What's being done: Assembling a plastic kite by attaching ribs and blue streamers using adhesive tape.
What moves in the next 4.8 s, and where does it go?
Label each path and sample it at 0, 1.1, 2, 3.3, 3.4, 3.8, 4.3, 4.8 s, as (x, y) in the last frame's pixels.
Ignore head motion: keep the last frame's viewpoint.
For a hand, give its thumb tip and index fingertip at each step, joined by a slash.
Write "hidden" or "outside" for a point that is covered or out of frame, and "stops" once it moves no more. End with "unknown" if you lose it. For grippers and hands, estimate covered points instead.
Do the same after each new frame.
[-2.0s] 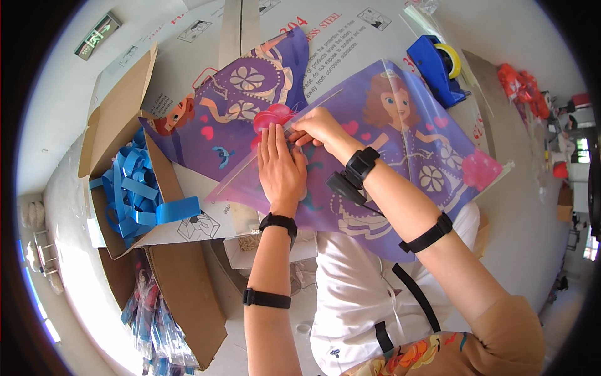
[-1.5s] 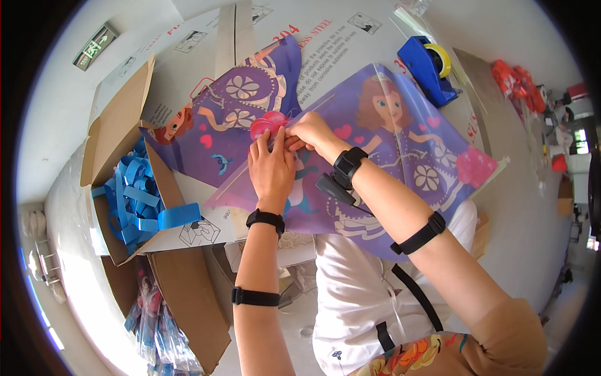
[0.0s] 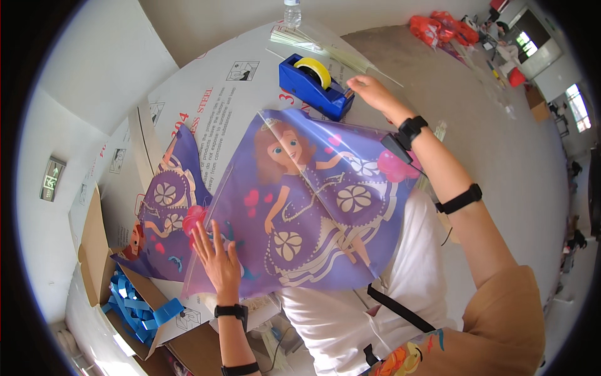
purple princess plastic kite: (310, 197) (307, 198) (285, 219) (290, 217) (291, 217) (292, 213) (290, 214) (293, 208)
piece of clear tape: hidden (350, 100) (210, 237) (210, 234) (211, 234) (210, 234) (208, 240) hidden
left hand: (230, 240)/(213, 221) (218, 264)/(196, 254) (200, 257)/(184, 245) (205, 252)/(194, 238) (205, 253)/(195, 238) (208, 252)/(201, 234) stops
right hand: (346, 83)/(347, 84) (352, 98)/(351, 104) (215, 244)/(213, 238) (213, 238)/(216, 226) (213, 238)/(216, 226) (213, 233)/(216, 224) (209, 234)/(212, 235) (263, 222)/(265, 209)

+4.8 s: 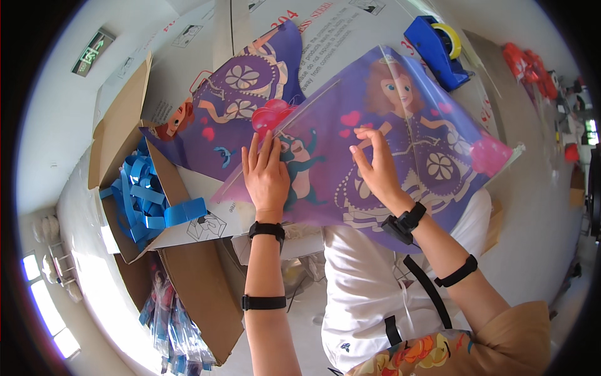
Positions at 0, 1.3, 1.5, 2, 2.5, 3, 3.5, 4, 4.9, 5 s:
purple princess plastic kite: (404, 146) (413, 159) (413, 159) (411, 166) (477, 230) (487, 356) (453, 234) (381, 92) (365, 115) (365, 115)
blue plastic streamer: (184, 211) (184, 211) (184, 211) (184, 211) (184, 211) (184, 211) (184, 211) (184, 211) (175, 202) (176, 211)
left hand: (272, 160)/(277, 136) (277, 275)/(280, 276) (257, 241)/(263, 248) (274, 201)/(274, 202) (301, 267)/(303, 254) outside/(242, 375) (309, 314)/(267, 303) (315, 193)/(304, 163) (171, 209)/(167, 193) (165, 211)/(160, 196)
right hand: (354, 148)/(361, 136) (399, 197)/(401, 179) (446, 259)/(449, 247) (451, 286)/(455, 277) (381, 289)/(411, 253) (339, 326)/(329, 326) (412, 115)/(387, 116) (414, 123)/(407, 120) (438, 237)/(447, 213) (433, 254)/(442, 232)

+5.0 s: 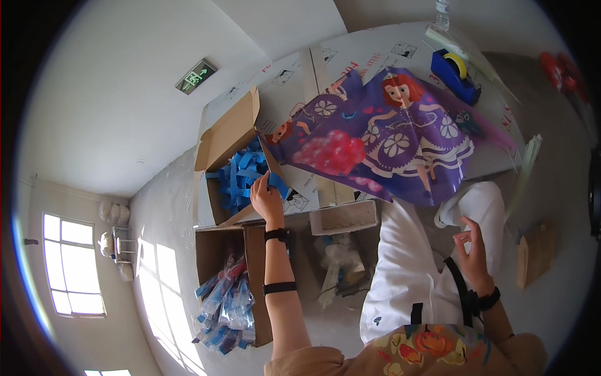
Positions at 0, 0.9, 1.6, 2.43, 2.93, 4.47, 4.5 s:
blue plastic streamer: (277, 185) (488, 255) (449, 242) (495, 235) (461, 204) (478, 235) (478, 235)
left hand: (269, 184)/(268, 173) (424, 252)/(440, 251) (431, 216)/(440, 216) (423, 267)/(423, 265) (445, 255)/(444, 247) (457, 243)/(451, 247) (458, 244)/(451, 248)
right hand: (459, 239)/(464, 217) (476, 262)/(456, 262) (464, 242)/(470, 221) (565, 212)/(556, 202) (445, 255)/(457, 215) (466, 244)/(467, 238) (464, 246)/(465, 239)

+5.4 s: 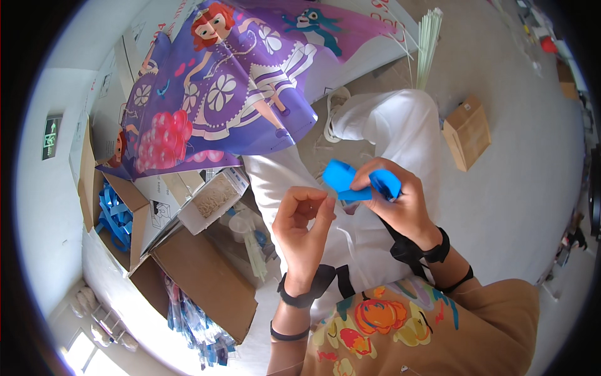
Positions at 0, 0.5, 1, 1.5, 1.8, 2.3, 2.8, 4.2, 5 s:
blue plastic streamer: (357, 183) (362, 178) (342, 181) (332, 179) (342, 161) (329, 136) (315, 142) (311, 139) (313, 148)
left hand: (334, 202)/(329, 194) (344, 214)/(338, 200) (334, 209)/(330, 196) (329, 195)/(325, 192) (327, 187)/(324, 190) (294, 131)/(285, 113) (284, 117)/(288, 100) (292, 128)/(293, 107) (291, 127)/(292, 108)
right hand: (357, 198)/(359, 186) (350, 216)/(345, 196) (353, 208)/(336, 188) (337, 208)/(331, 189) (351, 144)/(351, 126) (329, 139)/(329, 136) (317, 140)/(327, 136) (320, 141)/(314, 127) (327, 147)/(305, 136)

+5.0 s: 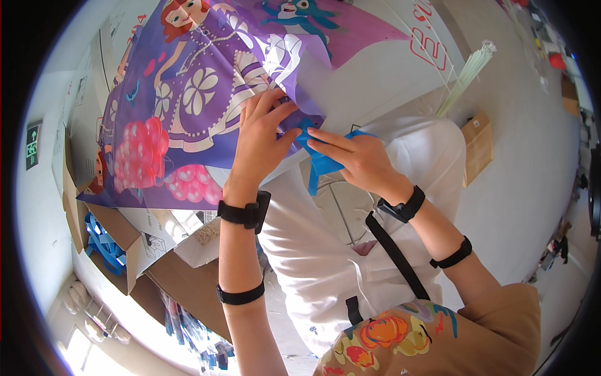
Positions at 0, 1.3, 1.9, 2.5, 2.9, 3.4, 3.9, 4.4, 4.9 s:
purple princess plastic kite: (221, 71) (204, 55) (193, 36) (221, 37) (221, 52) (218, 61) (220, 60) stops
blue plastic streamer: (324, 160) (340, 146) (355, 146) (353, 144) (354, 147) (346, 144) (327, 148) stops
piece of clear tape: hidden hidden hidden hidden outside (265, 103) (295, 109) (307, 106) (306, 108)
left hand: (294, 132)/(295, 108) outside outside outside outside (261, 129)/(262, 108) (271, 124)/(287, 108) (282, 117)/(299, 100) (279, 120)/(296, 100)
right hand: (341, 156)/(313, 144) (323, 158)/(307, 140) (311, 164)/(301, 146) (309, 164)/(300, 145) (309, 165)/(300, 147) (319, 161)/(302, 141) (331, 159)/(307, 140) (328, 161)/(307, 141) (324, 161)/(306, 143)

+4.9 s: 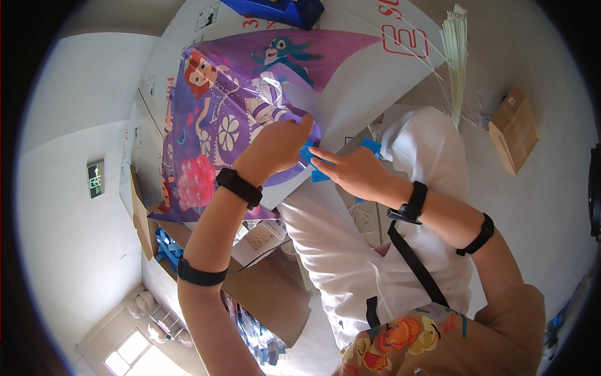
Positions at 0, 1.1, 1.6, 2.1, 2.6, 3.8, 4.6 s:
purple princess plastic kite: (236, 113) (236, 113) (236, 114) (235, 113) (237, 112) (232, 115) (222, 134)
blue plastic streamer: (338, 160) (339, 161) (338, 161) (339, 160) (339, 159) (333, 162) (363, 227)
left hand: (292, 147)/(301, 128) (293, 146)/(301, 128) (294, 144)/(301, 128) (297, 149)/(306, 131) (303, 139)/(306, 127) (285, 135)/(280, 123) (321, 195)/(309, 173)
right hand: (337, 173)/(318, 160) (338, 176)/(320, 164) (339, 175)/(321, 163) (338, 174)/(320, 163) (334, 174)/(322, 161) (340, 171)/(319, 161) (390, 258)/(392, 230)

